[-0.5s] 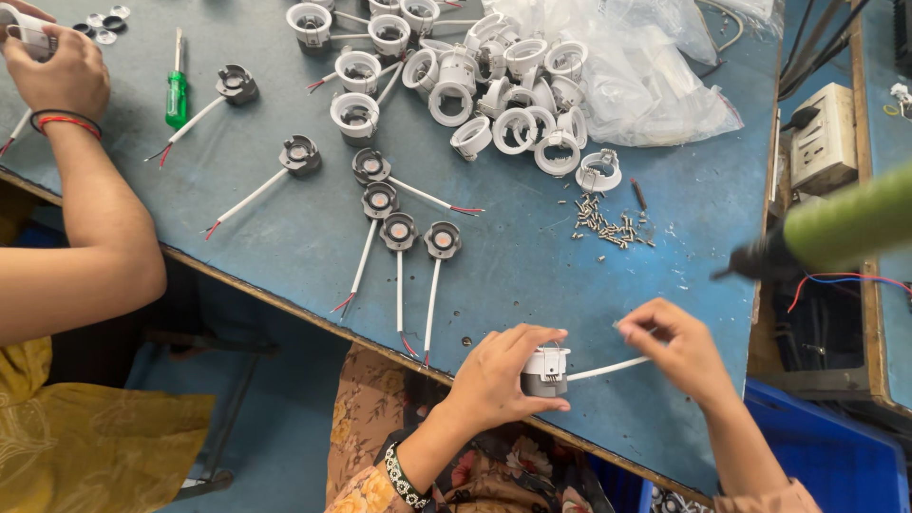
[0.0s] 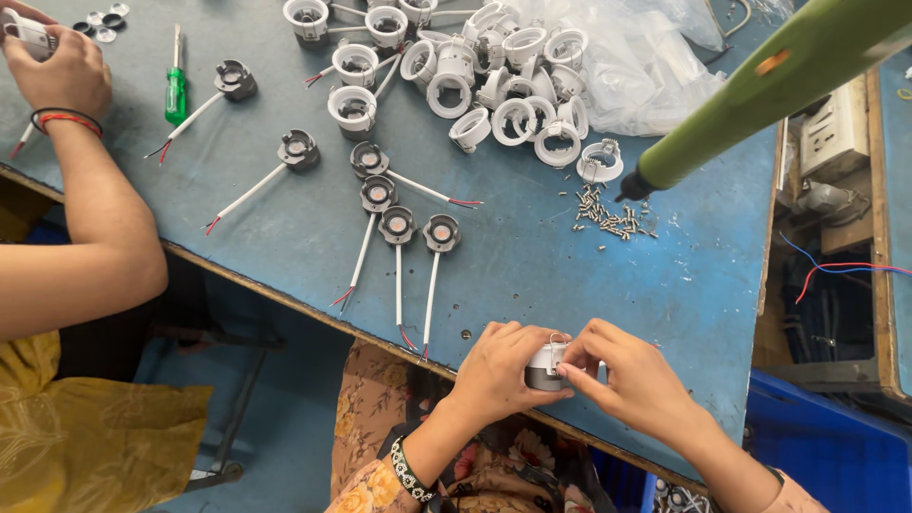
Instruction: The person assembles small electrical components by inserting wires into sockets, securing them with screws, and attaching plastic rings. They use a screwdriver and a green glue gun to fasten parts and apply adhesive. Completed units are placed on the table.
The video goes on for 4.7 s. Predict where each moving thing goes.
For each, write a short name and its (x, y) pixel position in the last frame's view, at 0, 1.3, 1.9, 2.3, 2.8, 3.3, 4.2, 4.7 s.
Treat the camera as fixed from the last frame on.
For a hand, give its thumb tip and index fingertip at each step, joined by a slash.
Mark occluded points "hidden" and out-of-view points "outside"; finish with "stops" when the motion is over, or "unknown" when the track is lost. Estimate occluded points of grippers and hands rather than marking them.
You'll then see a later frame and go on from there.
white and grey downlight with wire: (546, 366) (544, 365) (539, 357) (539, 352) (545, 351) (513, 287) (353, 64) (342, 47)
green electric screwdriver: (770, 83) (732, 409) (662, 372) (573, 336) (746, 334) (895, 248) stops
left hand: (569, 392)/(561, 339) (564, 395)/(569, 345) (561, 385)/(565, 339) (557, 379)/(559, 335) (551, 393)/(546, 341) (505, 315)/(497, 301) (360, 88)/(360, 71) (422, 86)/(415, 37)
right hand: (563, 369)/(572, 362) (626, 379)/(653, 366) (614, 372)/(643, 364) (605, 375)/(638, 363) (669, 351)/(684, 327) (699, 362)/(714, 341) unknown

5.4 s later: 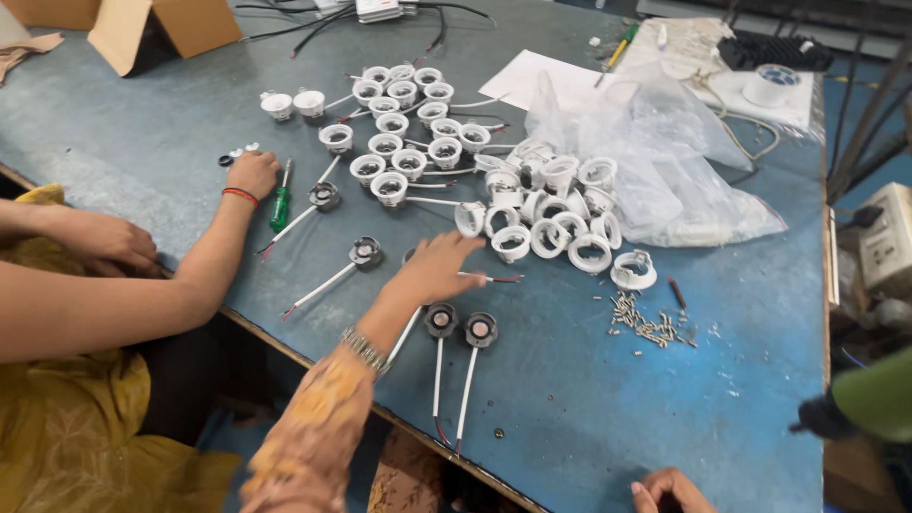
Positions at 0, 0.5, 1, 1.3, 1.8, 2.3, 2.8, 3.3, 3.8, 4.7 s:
grey LED socket with white wire: (480, 329) (544, 378) (591, 414) (591, 414) (591, 414) (591, 414) (579, 418) (579, 419) (581, 418) (582, 425)
white plastic ring housing: (590, 254) (590, 254) (590, 254) (594, 256) (551, 373) (546, 378) (582, 422) (585, 421) (585, 418) (589, 428)
left hand: (481, 287)/(479, 244) (551, 405)/(552, 359) (592, 275)/(600, 243) (584, 241)/(595, 233) (554, 357)/(557, 336) (552, 410)/(549, 338) (591, 450)/(577, 386) (590, 450)/(587, 384) (587, 449)/(592, 381) (597, 454)/(597, 402)
right hand: (637, 477)/(648, 483) (637, 478)/(645, 463) (635, 472)/(640, 462) (634, 468)/(637, 462) (635, 477)/(647, 487) (629, 478)/(637, 456) (594, 448)/(612, 377) (591, 451)/(609, 381) (593, 451)/(608, 388) (599, 455)/(613, 381)

